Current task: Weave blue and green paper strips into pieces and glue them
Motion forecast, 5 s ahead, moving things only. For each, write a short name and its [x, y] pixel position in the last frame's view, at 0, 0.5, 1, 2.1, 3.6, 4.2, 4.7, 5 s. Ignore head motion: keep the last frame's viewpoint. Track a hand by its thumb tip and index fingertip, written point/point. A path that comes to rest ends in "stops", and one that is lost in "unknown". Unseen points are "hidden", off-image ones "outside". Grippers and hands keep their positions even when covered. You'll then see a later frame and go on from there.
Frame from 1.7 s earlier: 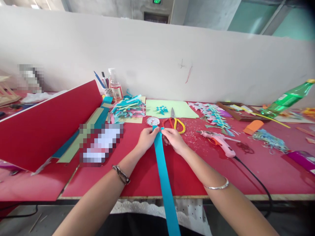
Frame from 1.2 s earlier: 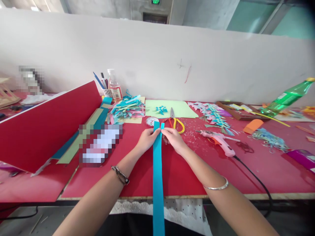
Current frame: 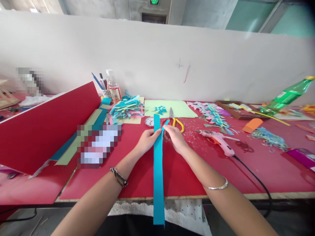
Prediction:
wide blue paper strip: [158, 169] [159, 164] [157, 159] [159, 156] [159, 148] [158, 145] [158, 147] [159, 147]
left hand: [163, 128]/[163, 138] [161, 127]/[159, 138] [160, 127]/[157, 137] [163, 129]/[160, 138] [159, 126]/[157, 136] [161, 128]/[158, 136] [162, 129]/[159, 137] [161, 128]/[157, 138]

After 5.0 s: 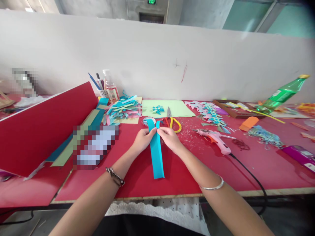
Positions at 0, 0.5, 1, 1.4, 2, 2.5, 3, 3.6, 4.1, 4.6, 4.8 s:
wide blue paper strip: [156, 147] [155, 143] [155, 139] [154, 138] [153, 129] [151, 127] [153, 124] [151, 122] [149, 120] [145, 116] [148, 117]
narrow blue paper strip: [158, 123] [161, 122] [163, 120] [159, 119] [165, 119] [165, 117] [159, 115] [159, 112] [163, 113] stops

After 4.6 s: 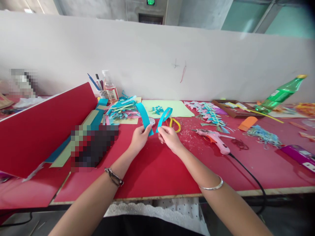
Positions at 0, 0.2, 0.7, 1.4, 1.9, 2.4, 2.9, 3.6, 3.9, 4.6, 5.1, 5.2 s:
wide blue paper strip: [145, 117] [148, 117] [142, 114] [146, 114] [143, 111] [152, 163] [167, 167] [161, 176] [181, 173] [172, 172] [162, 174] [162, 174]
narrow blue paper strip: [165, 113] [163, 113] [167, 113] [163, 98] [161, 114] [158, 122] stops
left hand: [154, 125]/[150, 135] [155, 126]/[153, 134] [149, 123]/[147, 132] [151, 126]/[149, 134] [147, 122]/[146, 133] [139, 159]/[137, 163] [146, 174]/[147, 174] [146, 180]/[143, 183] [144, 180]/[143, 181] [139, 176]/[136, 179] [138, 176]/[136, 177] [137, 176]/[137, 174]
right hand: [157, 127]/[161, 136] [155, 129]/[158, 136] [159, 125]/[161, 133] [160, 81]/[155, 84] [159, 118]/[157, 118] [160, 164]/[153, 156] [160, 171]/[153, 168] [166, 179]/[162, 178] [153, 179]/[149, 178] [149, 175]/[153, 179] stops

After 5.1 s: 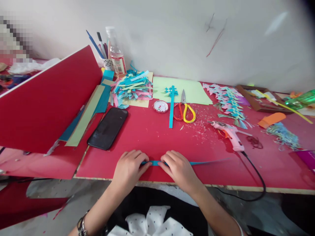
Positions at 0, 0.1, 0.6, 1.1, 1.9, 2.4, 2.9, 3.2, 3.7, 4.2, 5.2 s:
wide blue paper strip: [172, 163] [173, 163] [174, 162] [173, 163] [179, 164] [178, 164] [176, 164] [174, 164] stops
left hand: [149, 162]/[147, 162] [148, 162]/[148, 160] [154, 181]/[154, 164] [157, 186]/[155, 165] [160, 184]/[165, 164] [167, 179]/[167, 161] [165, 166]/[162, 166] [165, 164]/[162, 165] [158, 162]/[157, 162] [174, 189]/[175, 165] [168, 191]/[171, 165]
right hand: [160, 161]/[164, 165] [160, 162]/[164, 165] [159, 161]/[163, 164] [164, 164]/[168, 164] [173, 164]/[175, 164] [179, 166]/[179, 166] [179, 165]/[178, 165] [178, 163]/[180, 164] stops

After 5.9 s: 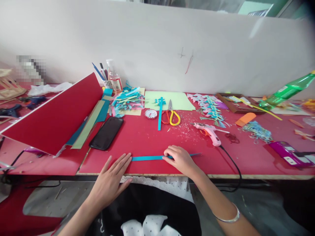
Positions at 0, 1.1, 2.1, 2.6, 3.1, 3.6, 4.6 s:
wide blue paper strip: [157, 158] [158, 158] [158, 157] [156, 158] [158, 158] [154, 158] [112, 178]
left hand: [132, 178]/[134, 158] [160, 181]/[161, 158] [150, 177]/[151, 158] [150, 179]/[151, 159] [148, 178]/[150, 159] [126, 179]/[126, 161] [149, 175]/[145, 177]
right hand: [164, 157]/[167, 158] [179, 157]/[182, 159] [187, 155]/[191, 159] [161, 174]/[160, 155] [179, 173]/[180, 154] [183, 173]/[184, 154] [161, 174]/[157, 174]

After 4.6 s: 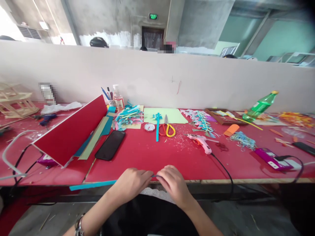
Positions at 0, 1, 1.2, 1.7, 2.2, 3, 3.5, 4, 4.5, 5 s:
wide blue paper strip: [118, 182] [151, 173] [148, 171] [146, 170] [141, 169] [152, 163] [154, 168] [149, 169] [140, 169] [156, 153]
left hand: [150, 179]/[146, 182] [150, 171]/[144, 179] [144, 169]/[139, 177] [145, 169]/[141, 176] [143, 165]/[141, 168] [152, 164]/[149, 168] [151, 168]/[143, 182] [136, 170]/[124, 185] [144, 170]/[142, 174] [115, 154]/[114, 158]
right hand: [160, 176]/[156, 178] [158, 170]/[158, 173] [171, 167]/[170, 171] [158, 169]/[155, 166] [156, 164]/[159, 171] [169, 158]/[167, 162] [165, 165]/[164, 170] [187, 153]/[184, 155] [151, 170]/[154, 176] [176, 157]/[181, 165]

